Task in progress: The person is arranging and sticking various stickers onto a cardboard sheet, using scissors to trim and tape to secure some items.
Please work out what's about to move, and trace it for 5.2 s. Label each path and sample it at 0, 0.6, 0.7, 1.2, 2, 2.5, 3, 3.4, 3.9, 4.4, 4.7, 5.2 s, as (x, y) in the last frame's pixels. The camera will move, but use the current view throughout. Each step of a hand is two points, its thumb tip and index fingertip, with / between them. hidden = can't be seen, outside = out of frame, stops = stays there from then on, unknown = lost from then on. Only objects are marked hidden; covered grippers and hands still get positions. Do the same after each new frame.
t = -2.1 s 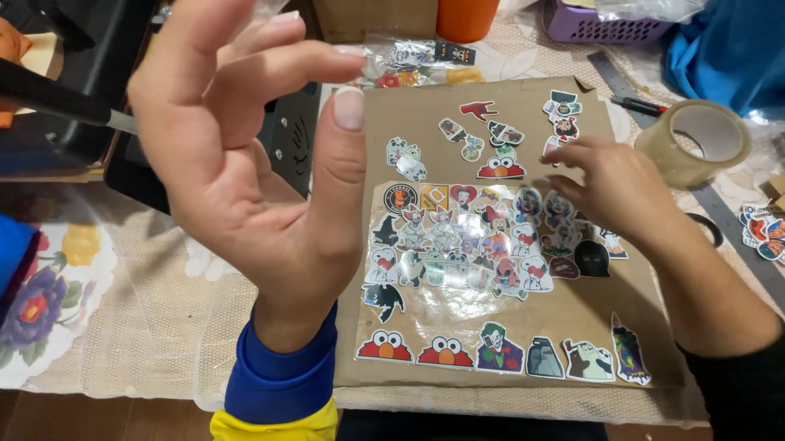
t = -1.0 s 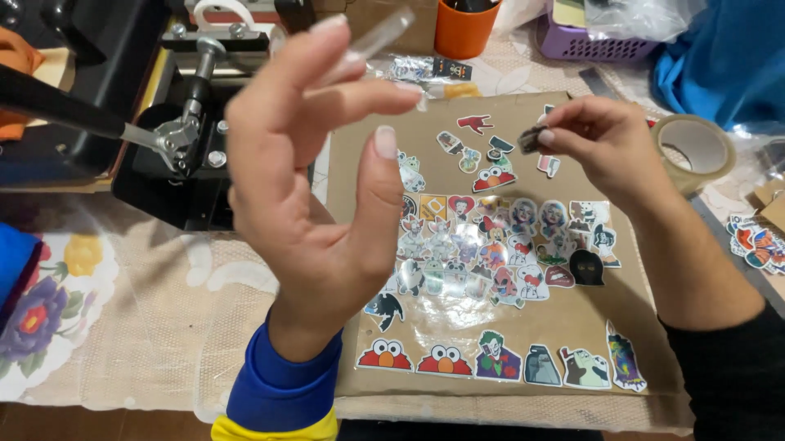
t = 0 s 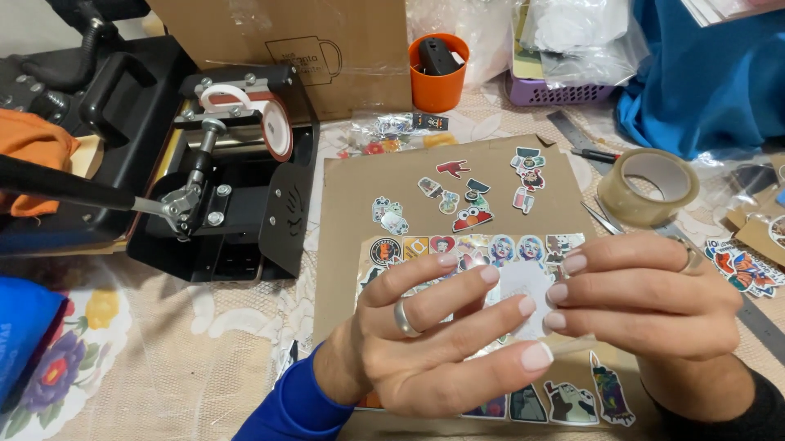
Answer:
black-handled scissors: (604, 220) (604, 220) (604, 220) (604, 220) (604, 220) (622, 253) (641, 255) (524, 382) (516, 373) (520, 338) (499, 350) (605, 279)
brown drink cup sticker: (525, 298) (472, 290) (436, 306) (395, 350) stops
strip of clear tape: (420, 216) (370, 147) (326, 167) hidden hidden hidden hidden (489, 347) (487, 338) (478, 321) (475, 323) hidden
left hand: (509, 338)/(531, 350) (427, 261)/(445, 214) (389, 277)/(398, 219) (373, 379)/(346, 337) (414, 408)/(381, 339) (352, 354)/(358, 336) (413, 342)/(420, 327) (475, 350)/(485, 339) (479, 343)/(486, 328) (458, 355)/(465, 306) (477, 347)/(476, 328) (408, 333)/(396, 316)
right hand: (594, 322)/(561, 314) (502, 294)/(502, 288) (441, 310)/(445, 307) (408, 345)/(414, 322) (404, 343)/(410, 325) (645, 275)/(641, 249) (651, 293)/(652, 241) (503, 434)/(515, 379) (491, 417)/(499, 376) (498, 370)/(518, 344) (504, 368)/(509, 347) (608, 309)/(610, 268)

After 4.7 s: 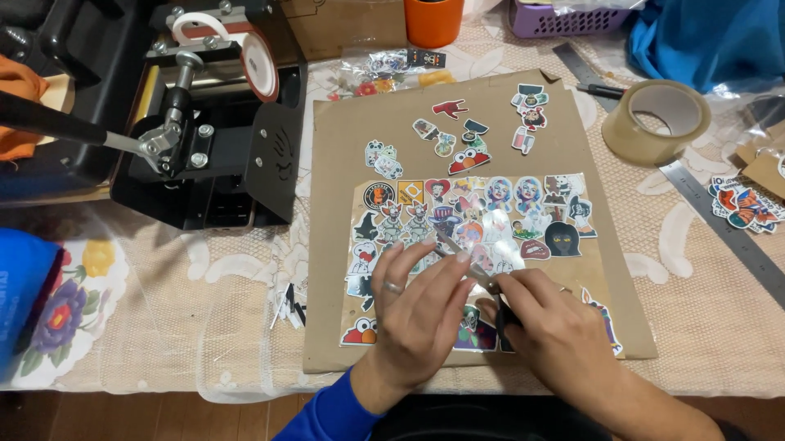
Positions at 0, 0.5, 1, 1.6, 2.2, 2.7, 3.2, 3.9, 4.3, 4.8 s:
black-handled scissors: (488, 284) (601, 218) (623, 201) stops
pale panda cup sticker: (388, 165) (388, 165) (388, 165) (396, 159) (438, 285) (448, 300) (450, 301) (450, 293) (454, 296) (459, 297)
left hand: (465, 278)/(463, 258) (397, 268)/(385, 250) (328, 254)/(303, 231) (323, 256)/(295, 228) (383, 360)/(385, 346) (450, 361)/(437, 359) (436, 339)/(397, 320) (441, 352)/(410, 346) (439, 342)/(417, 337) (444, 356)/(411, 328)
right hand: (493, 302)/(499, 283) (601, 247)/(606, 207) (424, 189)/(428, 177) (386, 160)/(391, 154) (490, 325)/(459, 302) (503, 349)/(474, 323) (492, 338)/(481, 325) (488, 338)/(477, 319) (491, 339)/(479, 326) (475, 340)/(482, 329)

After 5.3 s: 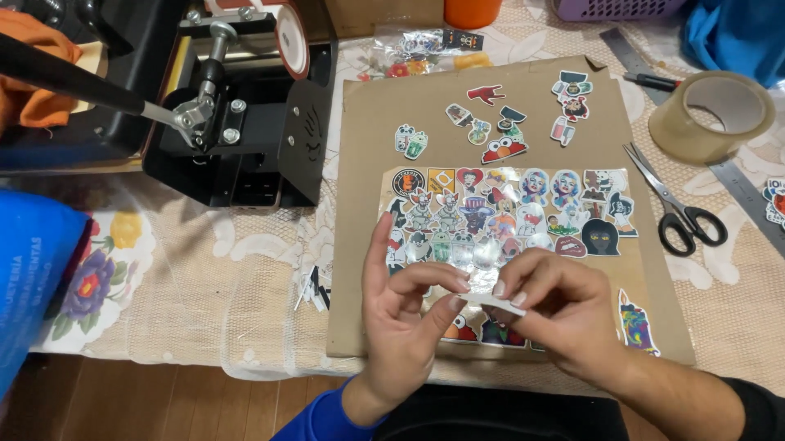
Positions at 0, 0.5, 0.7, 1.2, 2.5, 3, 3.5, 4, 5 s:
black-handled scissors: (675, 203) (675, 203) (675, 203) (675, 203) (675, 203) (675, 203) (675, 203) (675, 203) (550, 343)
pale panda cup sticker: (491, 301) (456, 279) (451, 289) (451, 282) (441, 285) stops
left hand: (459, 298)/(385, 220) (441, 270)/(413, 179) (437, 274)/(407, 196) (438, 328)/(403, 269) (422, 308)/(428, 264) (427, 297)/(383, 230) (453, 307)/(452, 301) (448, 302)/(449, 292) (498, 296)/(507, 280)
right hand: (499, 310)/(525, 312) (459, 278)/(458, 271) (453, 286)/(456, 285) (452, 276)/(459, 256) (439, 282)/(438, 274) (455, 282)/(457, 284) (471, 302)/(472, 306) (596, 238)/(602, 202) (523, 407)/(538, 341)

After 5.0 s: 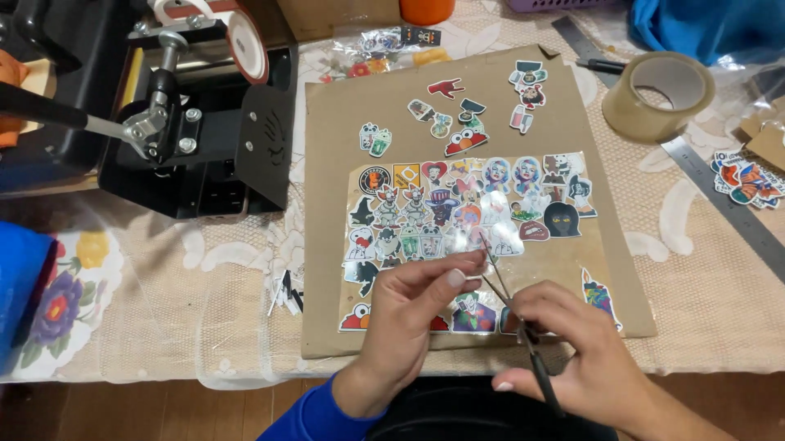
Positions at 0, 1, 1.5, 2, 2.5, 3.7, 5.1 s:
black-handled scissors: (520, 321) (495, 271) (528, 252) (587, 218) (639, 188) stops
red Elmo sticker: (466, 142) (466, 142) (466, 142) (466, 142) (462, 140) (558, 251) (535, 331)
left hand: (464, 277)/(472, 261) (414, 269)/(382, 230) (430, 268)/(418, 247) (342, 249)/(330, 227) (350, 249)/(339, 226) (356, 249)/(342, 228) (488, 382)/(494, 379)
right hand: (497, 385)/(508, 320) (514, 294)/(506, 266) (537, 285)/(534, 244) (602, 164)/(588, 156) (463, 148)/(464, 126) (564, 245)/(566, 212) (580, 339)/(559, 325)

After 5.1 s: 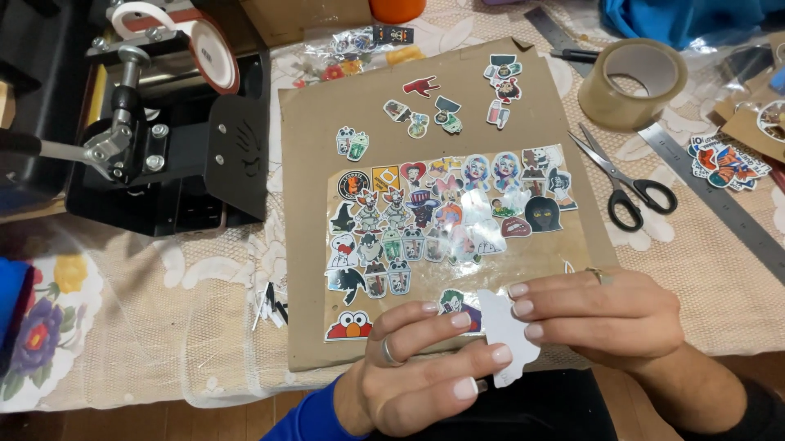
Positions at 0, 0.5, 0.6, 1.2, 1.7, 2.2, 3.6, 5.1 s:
red Elmo sticker: (505, 336) (500, 336) (503, 336) (547, 247) (532, 246) (536, 249) (528, 248) (528, 248)
left hand: (459, 392)/(462, 389) (478, 346)/(445, 323) (486, 354)/(409, 294) (495, 306)/(443, 226) (533, 323)/(501, 237) (537, 328)/(509, 241) (291, 287)/(294, 270) (361, 164)/(359, 151)
right hand: (552, 340)/(532, 327) (547, 355)/(521, 332) (555, 353)/(525, 331) (565, 236)/(556, 201) (538, 233)/(524, 202) (536, 243)/(524, 204) (473, 220)/(464, 173) (523, 146)/(527, 118)

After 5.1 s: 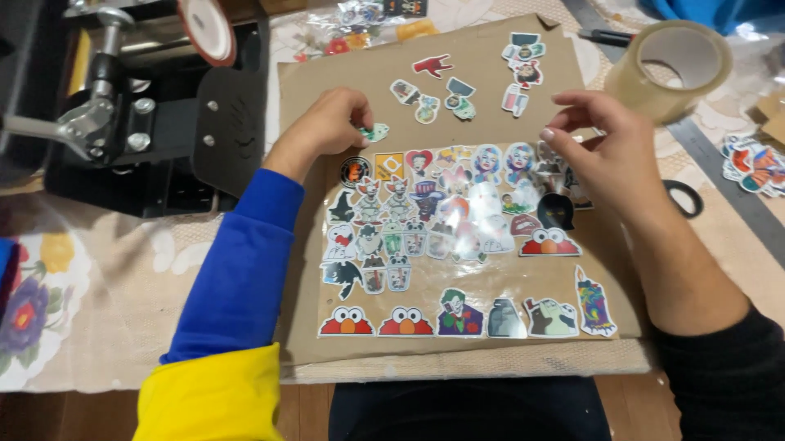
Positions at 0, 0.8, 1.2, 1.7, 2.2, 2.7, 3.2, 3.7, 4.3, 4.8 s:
green drink cup sticker: (373, 134) (408, 160) (479, 284) (496, 292) (499, 262) (592, 203) (583, 222) (587, 220) (581, 224) (618, 298)
left hand: (368, 144)/(366, 130) (400, 159)/(401, 166) (445, 293)/(461, 283) (464, 306)/(479, 291) (479, 279)/(486, 264) (542, 311)/(518, 269) (582, 307)/(568, 234) (588, 307)/(576, 239) (580, 305)/(569, 239) outside
right hand: (547, 132)/(553, 101) (571, 210)/(552, 151) (521, 276)/(503, 283) (521, 266)/(500, 287) (509, 250)/(500, 255) (597, 207)/(593, 183) (585, 227)/(600, 200) (588, 228)/(602, 203) (589, 229)/(609, 215) outside/(255, 415)

